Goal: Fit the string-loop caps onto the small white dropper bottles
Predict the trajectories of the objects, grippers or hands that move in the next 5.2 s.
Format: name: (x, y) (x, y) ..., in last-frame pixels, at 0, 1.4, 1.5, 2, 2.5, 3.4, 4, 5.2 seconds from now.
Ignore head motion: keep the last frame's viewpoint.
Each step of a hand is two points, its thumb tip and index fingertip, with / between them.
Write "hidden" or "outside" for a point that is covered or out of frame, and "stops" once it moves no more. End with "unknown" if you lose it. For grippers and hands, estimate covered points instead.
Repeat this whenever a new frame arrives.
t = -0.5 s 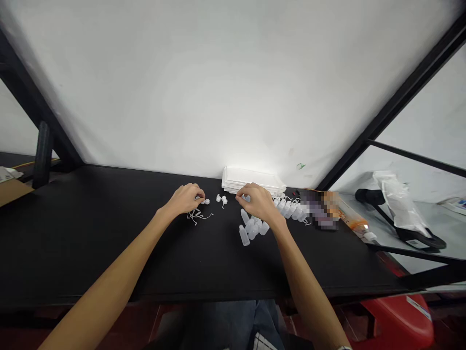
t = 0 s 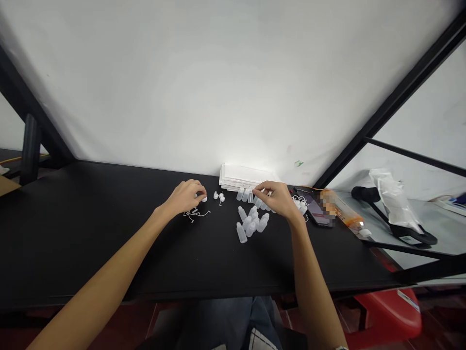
white cap with string loop: (205, 199) (207, 197) (206, 197) (206, 198) (221, 198) (222, 197) (232, 196) (230, 196)
small translucent white dropper bottle: (253, 212) (253, 212) (252, 211) (225, 212) (219, 211) (219, 211) (225, 205) (223, 197)
left hand: (204, 194)/(204, 199) (210, 195)/(206, 199) (210, 193)/(206, 197) (214, 191)/(211, 195) (224, 192)/(221, 198) (224, 200)/(221, 198) (229, 213)/(220, 214) (225, 193)/(222, 207)
right hand: (254, 190)/(254, 194) (253, 212)/(248, 217) (252, 211)/(248, 216) (231, 207)/(227, 211) (225, 199)/(225, 196) (236, 192)/(233, 194) (234, 194)/(229, 195) (232, 196)/(227, 193)

